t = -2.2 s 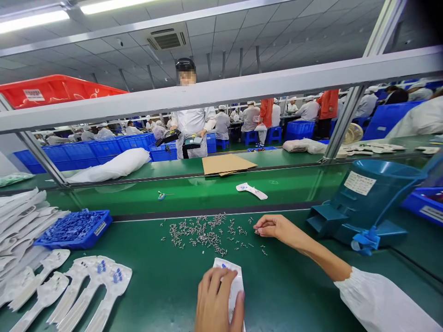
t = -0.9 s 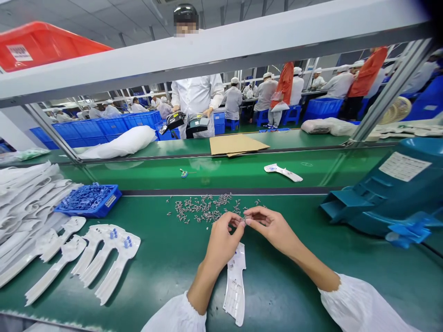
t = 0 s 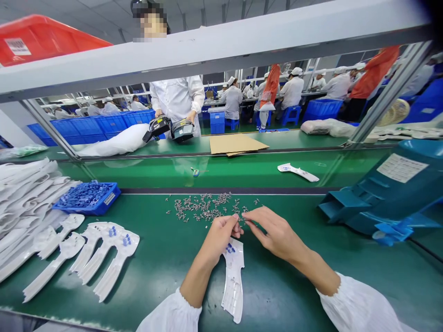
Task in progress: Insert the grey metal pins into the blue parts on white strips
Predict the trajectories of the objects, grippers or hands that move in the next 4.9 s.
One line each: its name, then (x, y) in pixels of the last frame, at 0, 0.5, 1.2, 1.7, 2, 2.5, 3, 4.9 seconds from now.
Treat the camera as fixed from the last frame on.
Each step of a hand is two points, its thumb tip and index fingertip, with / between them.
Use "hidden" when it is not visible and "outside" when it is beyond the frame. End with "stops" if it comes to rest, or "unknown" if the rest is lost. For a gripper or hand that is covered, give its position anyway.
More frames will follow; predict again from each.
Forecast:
small grey metal pin: (241, 216) (242, 217) (241, 218) (244, 217) (244, 215) (244, 216) (247, 223) hidden
left hand: (237, 211)/(237, 233) (244, 221)/(244, 218) (239, 211)/(242, 221) (242, 218)/(245, 217) (241, 217)/(245, 215) (241, 217)/(248, 218) (243, 222)/(249, 224) (216, 271)/(218, 277)
right hand: (250, 224)/(239, 219) (246, 220)/(239, 217) (246, 220)/(244, 220) (246, 220)/(243, 214) (246, 219)/(244, 216) (248, 219)/(244, 217) (248, 225)/(249, 225) (257, 200)/(258, 199)

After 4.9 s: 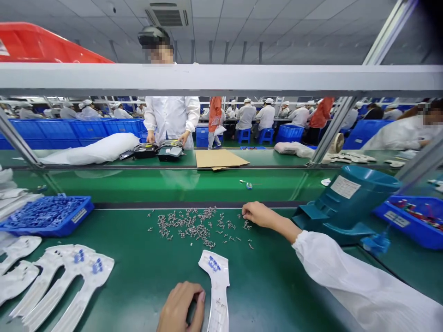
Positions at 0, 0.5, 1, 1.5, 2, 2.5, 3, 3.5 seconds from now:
small grey metal pin: (243, 216) (224, 290) (220, 295) (218, 297) (219, 295) hidden hidden hidden
small grey metal pin: hidden hidden hidden hidden hidden hidden (240, 214) (225, 298)
left hand: (203, 294)/(205, 300) (224, 304)/(229, 287) (215, 305)/(221, 295) (225, 326)/(221, 288) (225, 324)/(220, 289) (223, 322)/(218, 290) (224, 319)/(217, 290) (236, 323)/(221, 279)
right hand: (242, 214)/(243, 214) (221, 295)/(227, 312) (218, 291)/(222, 305) (220, 297)/(226, 310) (223, 298)/(223, 294) (245, 215)/(238, 214) (243, 216)/(240, 218) (227, 296)/(228, 307)

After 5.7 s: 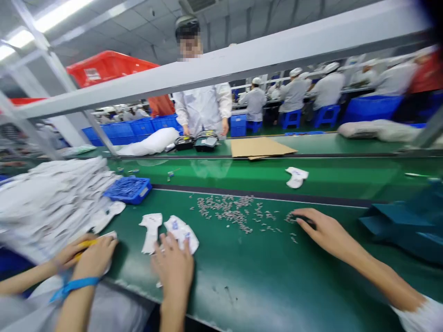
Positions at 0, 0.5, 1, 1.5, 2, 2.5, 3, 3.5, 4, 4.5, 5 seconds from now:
white plastic strip with blue parts: hidden (228, 269) (258, 272) (264, 271) (263, 272) (263, 277) (259, 278) (258, 278) (260, 277) stops
small grey metal pin: hidden hidden hidden hidden hidden (292, 287) (267, 295) (266, 294) (266, 289) hidden hidden
right hand: (301, 221)/(293, 215) (302, 248)/(293, 240) (302, 238)/(294, 236) (306, 251)/(295, 246) (295, 266)/(291, 273) (295, 288)/(295, 298) (268, 291)/(270, 299) (268, 291)/(270, 300) (268, 291)/(267, 286) (302, 213)/(291, 210) (293, 215)/(291, 217)

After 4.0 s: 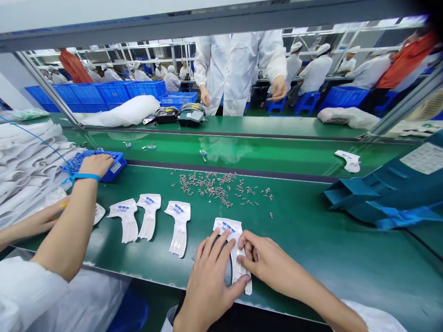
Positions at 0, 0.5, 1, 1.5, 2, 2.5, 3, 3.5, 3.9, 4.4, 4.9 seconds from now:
small grey metal pin: hidden hidden (265, 191) (258, 219) (245, 237) (244, 237) (243, 240) (243, 244) (243, 246) (247, 244) (246, 250)
left hand: (241, 275)/(239, 242) (239, 273)/(237, 241) (238, 270)/(237, 239) (238, 253)/(243, 240) (179, 227)/(182, 224) (234, 242)/(238, 236) (240, 246)/(247, 241) (240, 249)/(246, 246) (234, 246)/(244, 253) (242, 252)/(251, 249) (244, 252)/(245, 269)
right hand: (240, 257)/(240, 252) (275, 188)/(266, 185) (267, 190)/(266, 192) (258, 220)/(261, 226) (246, 237)/(248, 241) (246, 239)/(243, 240) (245, 242)/(242, 240) (246, 248)/(245, 248) (250, 249)/(246, 248) (250, 244)/(250, 245) (253, 255)/(249, 248)

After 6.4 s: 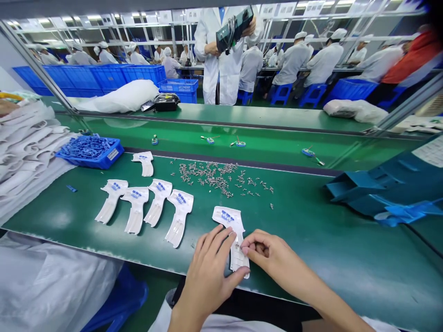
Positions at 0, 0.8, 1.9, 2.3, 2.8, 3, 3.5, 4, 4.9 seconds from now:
white plastic strip with blue parts: (237, 238) (238, 234) (230, 150) (261, 132) stops
white plastic strip with blue parts: (179, 216) (179, 216) (179, 216) (179, 213) (210, 223) (210, 224) (210, 227) (220, 228) hidden
small grey metal pin: hidden hidden hidden hidden hidden (232, 247) (225, 249) (226, 237) (226, 234)
left hand: (243, 267)/(238, 235) (240, 264)/(237, 233) (213, 243)/(218, 223) (181, 240)/(184, 222) (217, 250)/(221, 233) (224, 253)/(234, 247) (207, 247)/(210, 236) (227, 257)/(222, 225) unknown
right hand: (243, 247)/(241, 252) (243, 241)/(245, 237) (234, 156)/(234, 156) (227, 191)/(220, 189) (234, 231)/(228, 237) (233, 245)/(228, 244) (227, 247)/(226, 252) (227, 236)/(227, 242) (231, 233)/(229, 238)

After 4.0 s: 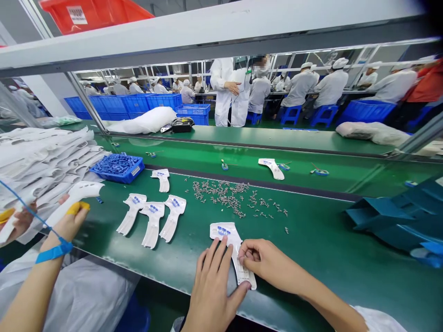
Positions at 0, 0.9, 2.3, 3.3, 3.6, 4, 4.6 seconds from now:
small grey metal pin: hidden hidden hidden (280, 253) (271, 250) (265, 256) (246, 263)
right hand: (241, 258)/(241, 264) (245, 255)/(243, 260) (270, 241)/(258, 237) (289, 250)/(280, 242) (277, 255)/(267, 246) (266, 256)/(264, 259) (244, 259)/(246, 267)

